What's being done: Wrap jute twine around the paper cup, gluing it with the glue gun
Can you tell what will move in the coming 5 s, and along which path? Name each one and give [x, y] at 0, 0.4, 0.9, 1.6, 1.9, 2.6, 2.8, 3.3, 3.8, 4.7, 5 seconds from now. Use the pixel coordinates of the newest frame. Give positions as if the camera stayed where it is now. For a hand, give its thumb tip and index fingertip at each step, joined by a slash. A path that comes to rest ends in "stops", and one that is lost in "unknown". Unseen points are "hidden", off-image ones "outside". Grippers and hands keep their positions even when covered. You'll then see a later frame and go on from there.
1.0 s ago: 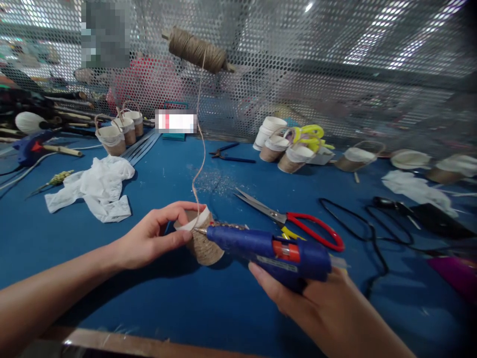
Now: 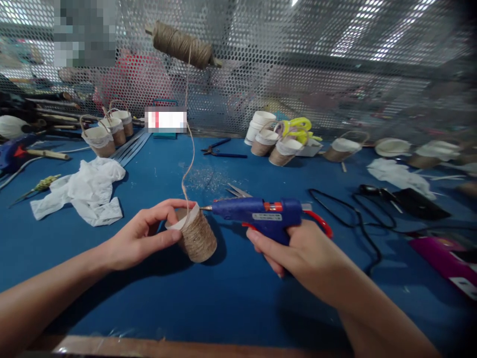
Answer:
twine-wrapped paper cup: [195, 235] [196, 236] [196, 236] [196, 237] [195, 235] [195, 238] [195, 237] [194, 235] [193, 238] [195, 254] [197, 258]
blue hot glue gun: [262, 214] [264, 214] [266, 221] [259, 243] [266, 225] [262, 195] [260, 167] [247, 179] stops
jute twine strand: [193, 156] [193, 156] [193, 156] [193, 156] [193, 156] [193, 156] [193, 156] [193, 156] [205, 128] [210, 143] [210, 146]
left hand: [182, 231]/[172, 238] [182, 232]/[172, 240] [183, 231]/[173, 239] [184, 228]/[174, 238] [184, 230]/[173, 239] [184, 230]/[172, 239] [184, 230]/[172, 237] [183, 232]/[175, 237] [186, 222]/[177, 230] [183, 240]/[172, 249] [182, 241]/[174, 251]
right hand: [245, 231]/[272, 263] [245, 231]/[277, 267] [247, 238]/[279, 272] [244, 255]/[272, 293] [250, 243]/[285, 278] [246, 209]/[261, 235] [252, 177]/[255, 185] [206, 168]/[203, 187] [207, 195]/[214, 204] [212, 206]/[216, 218] [211, 206]/[213, 220]

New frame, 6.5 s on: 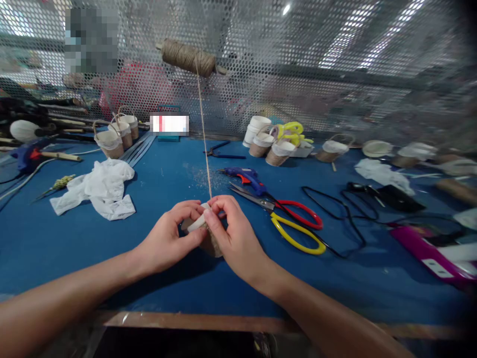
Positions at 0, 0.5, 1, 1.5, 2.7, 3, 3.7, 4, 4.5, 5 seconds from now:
twine-wrapped paper cup: [206, 234] [204, 237] [208, 236] [210, 241] [214, 255] [209, 235] [209, 238] [208, 232] [209, 226] [207, 227]
blue hot glue gun: [248, 178] [248, 178] [248, 178] [248, 178] [248, 178] [244, 173] [263, 159] [270, 207] [266, 229] [264, 235]
jute twine strand: [206, 152] [204, 153] [200, 152] [198, 142] [169, 161] stops
left hand: [207, 229]/[202, 233] [203, 225]/[200, 230] [203, 225]/[198, 232] [203, 230]/[194, 234] [206, 240]/[195, 240] [203, 226]/[192, 229] [201, 230]/[192, 234] [199, 226]/[189, 228] [198, 220]/[193, 226] [197, 221]/[196, 225]
right hand: [209, 211]/[212, 218] [206, 214]/[208, 221] [210, 207]/[212, 209] [186, 121]/[185, 128] [205, 184]/[204, 174] [245, 178]/[248, 173] [253, 176]/[249, 179] [253, 227]/[251, 232] [252, 236]/[251, 242] [252, 240]/[252, 247]

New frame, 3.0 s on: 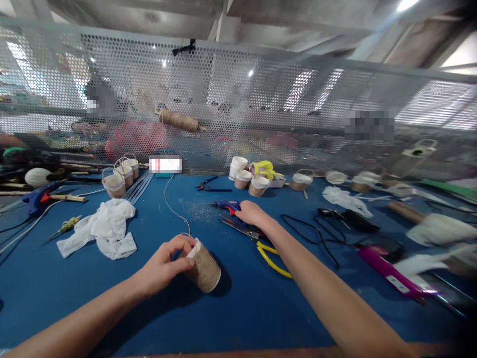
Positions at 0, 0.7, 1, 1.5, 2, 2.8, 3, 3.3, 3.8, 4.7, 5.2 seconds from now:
blue hot glue gun: [230, 206] [240, 197] [246, 238] [247, 258] [246, 264] [249, 266] [250, 263] [251, 260] [252, 261] [254, 257] [254, 262]
right hand: [232, 209]/[234, 205] [235, 211]/[233, 213] [236, 256]/[236, 261] [237, 265]/[237, 271] [238, 269]/[238, 275] [239, 272]/[241, 281] [239, 271]/[239, 278] [239, 271]/[242, 280] [241, 271]/[242, 281] [241, 269]/[252, 291] [241, 269]/[249, 287]

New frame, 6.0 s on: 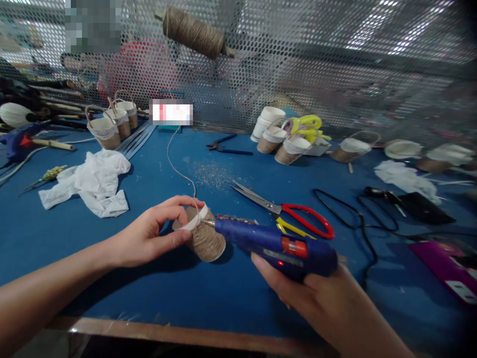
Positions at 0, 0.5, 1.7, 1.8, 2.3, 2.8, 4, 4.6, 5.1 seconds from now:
twine-wrapped paper cup: [205, 236] [205, 234] [205, 236] [205, 235] [205, 235] [205, 236] [205, 236] [205, 236] [197, 222]
blue hot glue gun: [279, 246] [277, 231] [279, 242] [279, 236] [277, 231] [277, 229] [275, 240] [270, 219] [258, 162]
left hand: [191, 231]/[182, 238] [191, 230]/[181, 239] [190, 232]/[181, 241] [190, 232]/[181, 241] [191, 232]/[180, 241] [192, 234]/[181, 243] [191, 232]/[181, 241] [191, 232]/[180, 242] [184, 219]/[177, 227]
right hand: [258, 255]/[266, 278] [256, 245]/[279, 273] [258, 254]/[274, 286] [256, 250]/[280, 286] [256, 246]/[282, 278] [255, 246]/[282, 274] [255, 256]/[274, 286] [249, 233]/[258, 248] [255, 168]/[254, 172]

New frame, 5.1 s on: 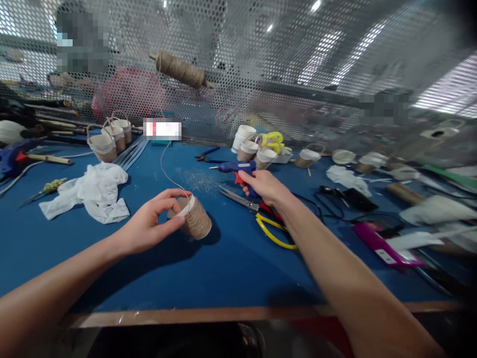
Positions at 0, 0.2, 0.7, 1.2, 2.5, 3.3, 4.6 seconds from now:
twine-wrapped paper cup: [195, 218] [195, 217] [195, 221] [202, 243] [206, 245] [208, 245] [203, 241]
blue hot glue gun: [238, 169] [232, 171] [218, 175] [225, 179] stops
jute twine strand: [161, 163] [161, 163] [161, 163] [161, 163] [192, 189] [193, 185] [173, 192]
left hand: [184, 215]/[178, 223] [185, 215]/[178, 223] [186, 217]/[179, 225] [194, 242]/[187, 250] [192, 236]/[185, 244] [191, 236]/[181, 244] [202, 237]/[198, 240]
right hand: [237, 174]/[236, 178] [228, 176]/[229, 175] [217, 173]/[218, 174] [184, 192]/[191, 214] [211, 203]/[217, 214] [211, 205]/[217, 217] [204, 217]/[207, 223]

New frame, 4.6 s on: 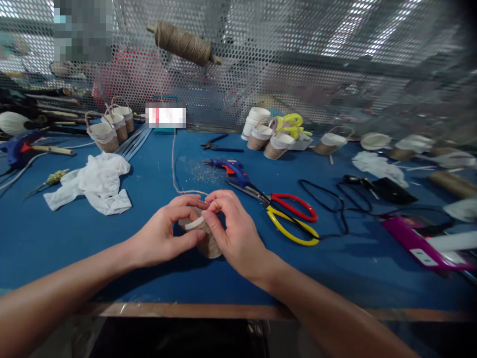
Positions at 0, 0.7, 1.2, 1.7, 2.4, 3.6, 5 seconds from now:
twine-wrapped paper cup: [206, 237] [208, 238] [206, 236] [206, 238] [203, 239] [207, 228] [207, 221]
blue hot glue gun: [232, 169] [232, 169] [232, 169] [232, 169] [232, 169] [244, 154] [262, 219]
jute twine strand: [175, 183] [187, 180] [186, 181] [184, 181] [179, 173] [156, 175] [156, 175]
left hand: [205, 232]/[200, 235] [203, 230]/[195, 235] [201, 228]/[196, 232] [203, 223]/[197, 228] [196, 225]/[190, 231] [195, 221]/[189, 227] [195, 214]/[191, 220]
right hand: [207, 210]/[210, 216] [208, 205]/[214, 215] [207, 207]/[215, 217] [208, 210]/[214, 219] [204, 203]/[197, 212] [242, 175]/[241, 170] [249, 234]/[248, 238]

